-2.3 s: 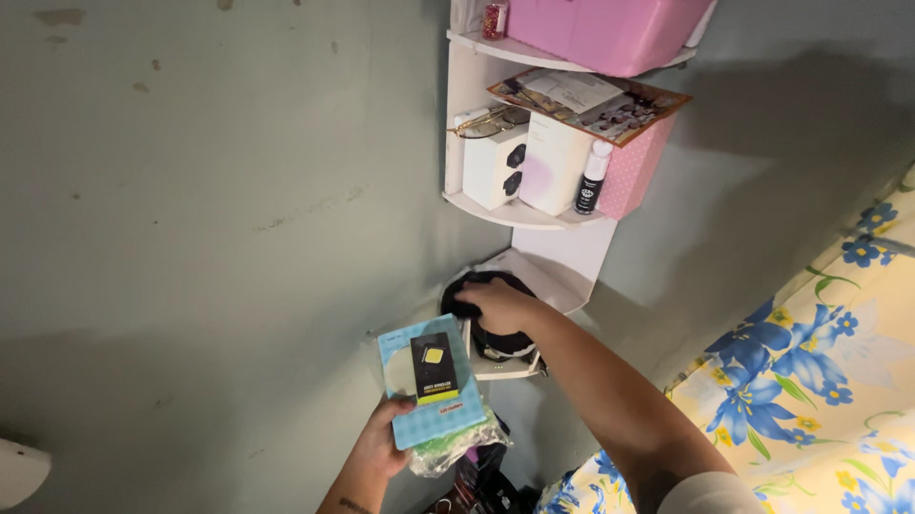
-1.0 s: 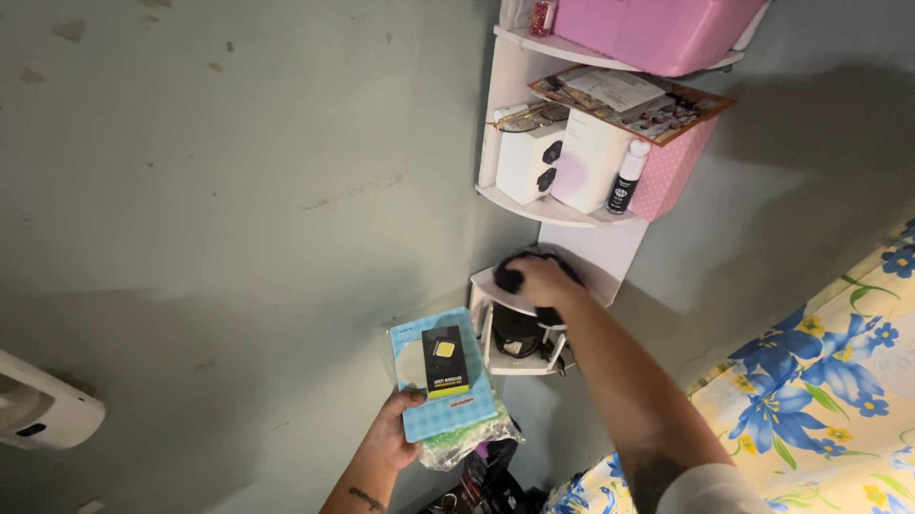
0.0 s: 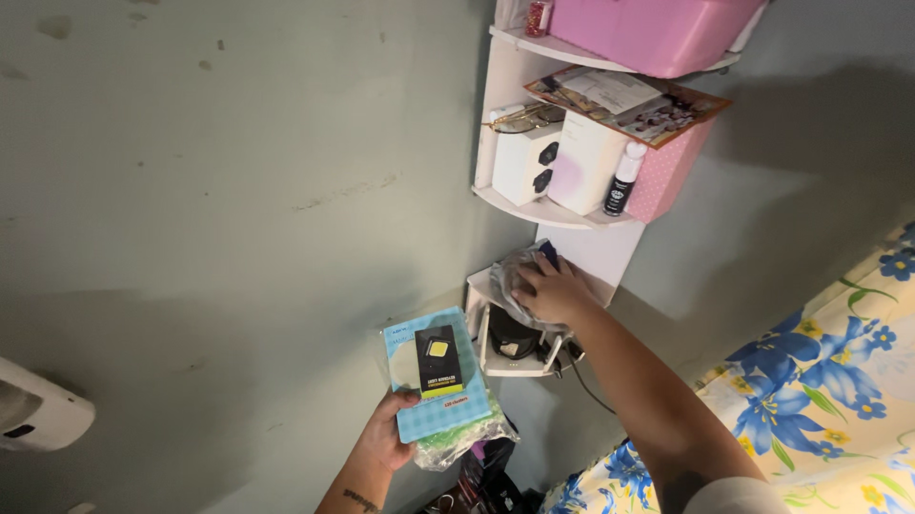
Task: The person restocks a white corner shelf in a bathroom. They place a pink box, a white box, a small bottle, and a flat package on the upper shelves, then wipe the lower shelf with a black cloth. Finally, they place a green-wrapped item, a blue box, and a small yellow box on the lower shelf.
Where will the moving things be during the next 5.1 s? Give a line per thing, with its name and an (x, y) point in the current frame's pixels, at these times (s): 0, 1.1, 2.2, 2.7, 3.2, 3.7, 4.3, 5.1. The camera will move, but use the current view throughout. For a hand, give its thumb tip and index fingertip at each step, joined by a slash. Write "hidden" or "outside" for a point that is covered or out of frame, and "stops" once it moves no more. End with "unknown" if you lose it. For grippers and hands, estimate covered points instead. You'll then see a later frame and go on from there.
black and grey cloth: (520, 283) (546, 305) (588, 310) (528, 264) (593, 303) (502, 233) (555, 267) (668, 283)
small black and yellow box: (437, 360) (443, 359) (458, 353) (428, 375) (444, 357) (427, 372) (436, 369) (454, 361)
light blue checkered box: (435, 376) (439, 374) (454, 370) (425, 390) (441, 372) (425, 388) (433, 385) (450, 377)
green item in clear plastic wrap: (457, 435) (461, 436) (473, 431) (447, 453) (462, 436) (450, 450) (454, 448) (470, 442)
left hand: (413, 401)/(434, 377) (419, 397)/(440, 376) (431, 391)/(453, 371) (403, 415)/(415, 392) (417, 396)/(437, 377) (402, 414)/(424, 392) (411, 409)/(432, 383) (428, 399)/(449, 381)
right hand: (513, 298)/(516, 270) (549, 319)/(528, 311) (580, 305)/(566, 300) (520, 270)/(520, 252) (573, 278)/(565, 265) (550, 202)/(522, 185) (587, 238)/(527, 222) (688, 292)/(681, 244)

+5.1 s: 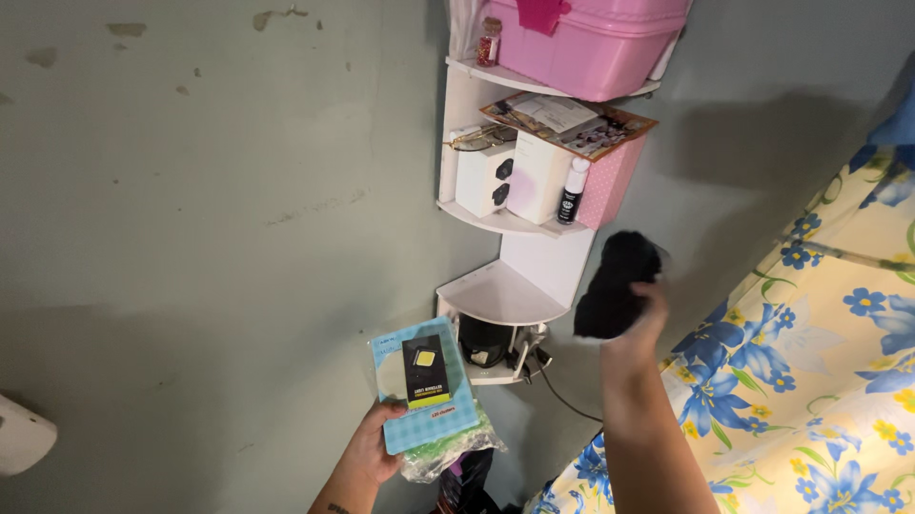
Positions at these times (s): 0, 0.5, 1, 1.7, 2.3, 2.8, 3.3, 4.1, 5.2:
black and grey cloth: (618, 283) (582, 288) (586, 292) (568, 344) (517, 307) (553, 330) (501, 275) (504, 276) (474, 300)
small black and yellow box: (426, 370) (432, 376) (437, 375) (433, 374) (418, 384) (410, 383) (401, 393) (399, 395) (394, 390)
light blue checkered box: (423, 385) (431, 392) (435, 390) (430, 388) (415, 399) (407, 398) (397, 407) (397, 411) (392, 404)
green item in clear plastic wrap: (445, 448) (451, 454) (454, 453) (451, 452) (437, 460) (431, 458) (423, 467) (424, 468) (419, 462)
left hand: (403, 408)/(423, 390) (409, 414)/(427, 394) (412, 413)/(434, 393) (408, 411)/(430, 395) (395, 423)/(414, 402) (388, 423)/(408, 401) (378, 435)/(394, 405) (374, 437)/(390, 409) (371, 433)/(385, 404)
right hand: (635, 289)/(627, 247) (591, 280)/(600, 251) (598, 267)/(606, 250) (572, 320)/(578, 303) (496, 327)/(496, 324) (534, 327)/(513, 317) (481, 284)/(487, 273) (491, 289)/(493, 282) (436, 322)/(442, 316)

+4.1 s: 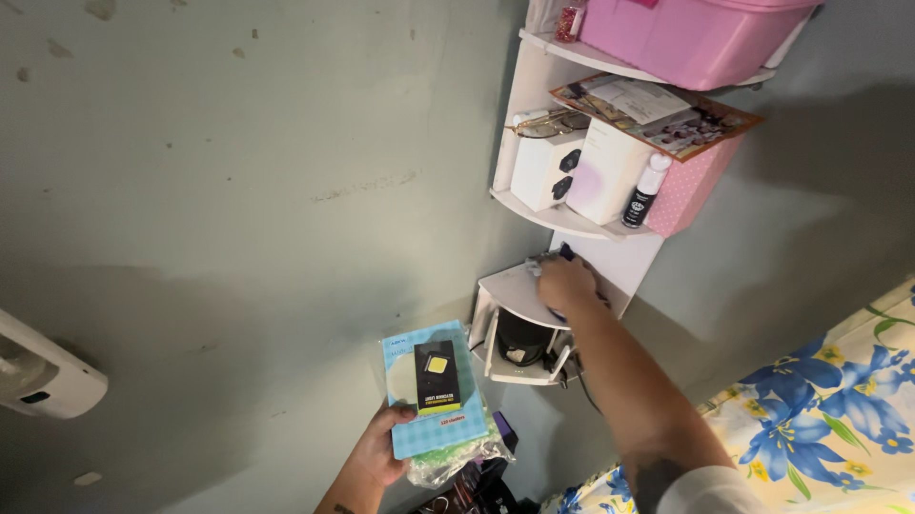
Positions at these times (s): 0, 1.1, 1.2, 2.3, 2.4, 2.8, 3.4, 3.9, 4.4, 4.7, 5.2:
black and grey cloth: (558, 266) (524, 288) (521, 290) (620, 376) (612, 360) (568, 369) (587, 279) (574, 265) (613, 337) (623, 391) (638, 400)
small black and yellow box: (436, 376) (432, 370) (432, 369) (462, 369) (462, 366) (462, 365) (455, 363) (423, 382) (447, 358) (500, 329) (523, 304)
light blue checkered box: (433, 391) (429, 384) (429, 385) (459, 384) (459, 382) (459, 380) (451, 378) (421, 396) (445, 372) (503, 338) (526, 313)
green item in clear plastic wrap: (455, 453) (450, 446) (450, 447) (475, 450) (475, 447) (474, 445) (466, 442) (447, 457) (466, 437) (517, 407) (536, 379)
left hand: (409, 415)/(426, 388) (406, 410)/(422, 382) (405, 410)/(423, 382) (436, 405)/(457, 385) (434, 404)/(455, 385) (436, 400)/(456, 385) (428, 401)/(450, 386) (400, 423)/(415, 395) (422, 399)/(440, 378) (474, 360)/(496, 344) (500, 330)/(523, 317)
right hand: (542, 278)/(544, 271) (482, 306)/(488, 300) (477, 303)/(483, 298) (626, 355)/(624, 336) (624, 347)/(621, 338) (583, 351)/(582, 343) (583, 305)/(579, 288) (548, 273)/(545, 261) (605, 330)/(596, 310) (629, 374)/(616, 362) (618, 388)/(626, 358)

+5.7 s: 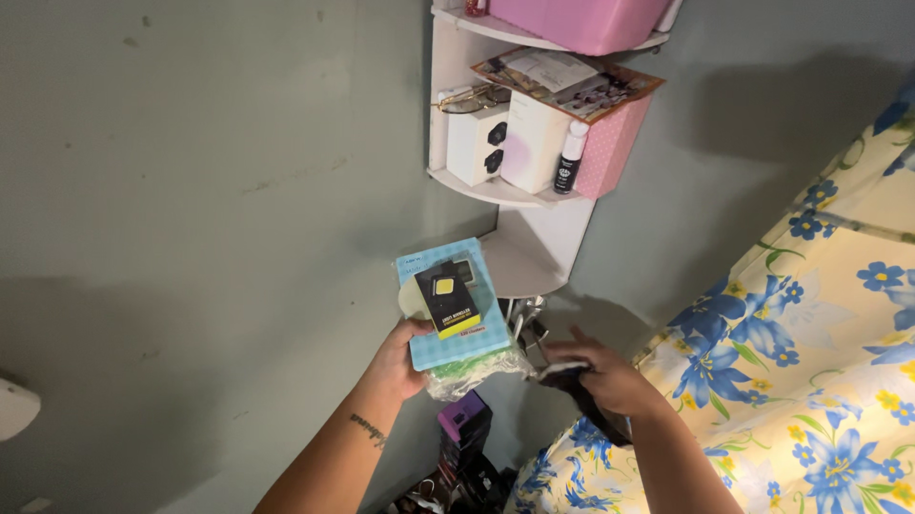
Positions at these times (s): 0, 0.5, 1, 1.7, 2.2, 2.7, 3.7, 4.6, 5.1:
black and grey cloth: (583, 394) (540, 352) (578, 382) (488, 334) (480, 310) (468, 305) (470, 301) (484, 303) (464, 298)
small black and yellow box: (448, 297) (438, 331) (406, 352) (388, 358) (382, 362) (391, 358) (404, 351) (435, 324) (434, 328)
light blue checkered box: (452, 306) (441, 338) (410, 357) (394, 363) (387, 367) (397, 363) (409, 356) (436, 330) (434, 335)
green item in clear plastic wrap: (470, 368) (464, 397) (436, 417) (422, 421) (415, 424) (424, 421) (433, 415) (455, 389) (456, 391)
left hand: (427, 329)/(449, 308) (419, 366)/(426, 334) (390, 386)/(399, 353) (374, 392)/(385, 362) (367, 395)/(378, 364) (376, 392)/(388, 359) (388, 384)/(399, 353) (418, 356)/(423, 324) (417, 359)/(421, 328)
right hand: (589, 381)/(560, 361) (526, 370)/(538, 352) (551, 361)/(560, 339) (513, 351)/(505, 334) (494, 316)/(498, 299) (495, 298)/(502, 298) (488, 311)/(491, 287) (478, 329)/(471, 290) (493, 329)/(495, 308)

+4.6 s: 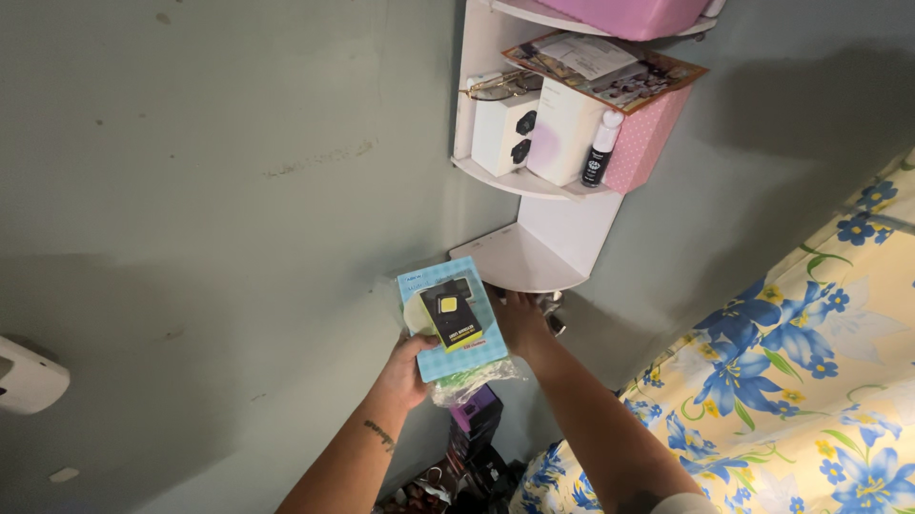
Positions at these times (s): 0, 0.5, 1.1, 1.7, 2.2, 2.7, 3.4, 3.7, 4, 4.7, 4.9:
black and grey cloth: (500, 296) (474, 284) stops
small black and yellow box: (452, 314) (451, 317) (458, 316) (453, 289) (485, 244) (476, 240) (467, 233) stops
light blue checkered box: (452, 320) (450, 325) (449, 339) (457, 336) (447, 346) (428, 358) (438, 347) (441, 347) (440, 351) (574, 355) (578, 394)
green item in clear plastic wrap: (469, 380) (469, 382) (467, 397) (474, 395) (464, 406) (445, 416) (454, 407) (457, 408) (458, 411) (458, 351) (494, 328)
left hand: (433, 345)/(439, 313) (433, 348)/(437, 317) (438, 360)/(437, 332) (443, 360)/(446, 329) (431, 371)/(434, 339) (411, 388)/(416, 352) (422, 376)/(429, 339) (425, 374)/(434, 340) (422, 378)/(434, 344) (454, 359)/(454, 335) (495, 342)/(497, 315)
right hand: (493, 321)/(488, 281) (511, 322)/(513, 301) (472, 337)/(480, 287) (485, 301)/(484, 283) (496, 269)/(503, 244) (484, 241)/(475, 217) (478, 241)/(473, 216) (473, 247)/(479, 214) (459, 357)/(470, 325) (587, 368)/(561, 332) (588, 403)/(572, 365)

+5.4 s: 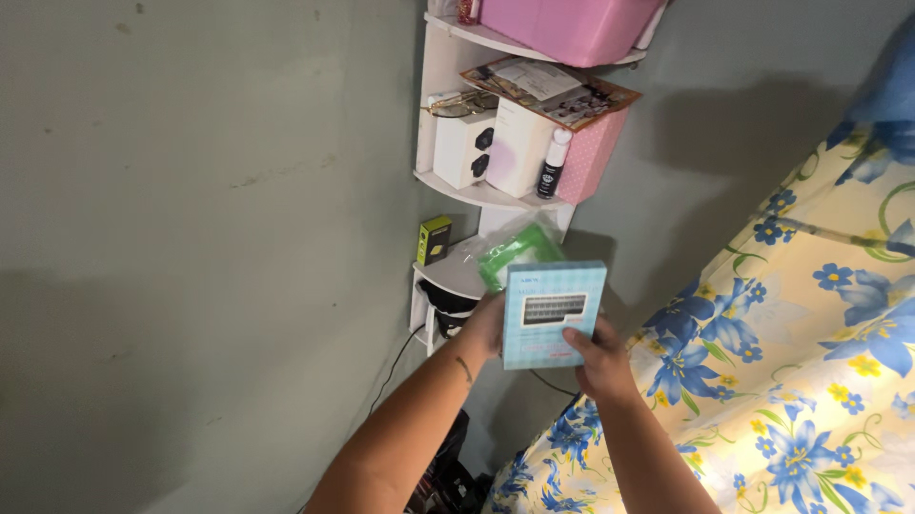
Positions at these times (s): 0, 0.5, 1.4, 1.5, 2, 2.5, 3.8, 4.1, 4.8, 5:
light blue checkered box: (553, 316) (526, 278) (512, 288) (512, 285) (532, 283) (489, 249) (471, 241) stops
green item in clear plastic wrap: (516, 254) (509, 231) (500, 230) (498, 228) (490, 229) (524, 241) stops
left hand: (525, 285)/(544, 289) (500, 261)/(503, 257) (515, 276)/(510, 243) (515, 274)/(509, 242) (479, 274)/(474, 239) (467, 287)/(465, 249) (435, 271)/(432, 236) (435, 271)/(431, 233) (437, 276)/(434, 234) (439, 278)/(436, 235)
right hand: (567, 334)/(566, 315) (548, 290)/(551, 269) (533, 297)/(528, 283) (534, 293)/(529, 279) (550, 304)/(553, 289) (489, 280)/(520, 254) (481, 288)/(471, 254) (481, 295)/(474, 263) (485, 295)/(477, 268) (485, 297)/(480, 273)

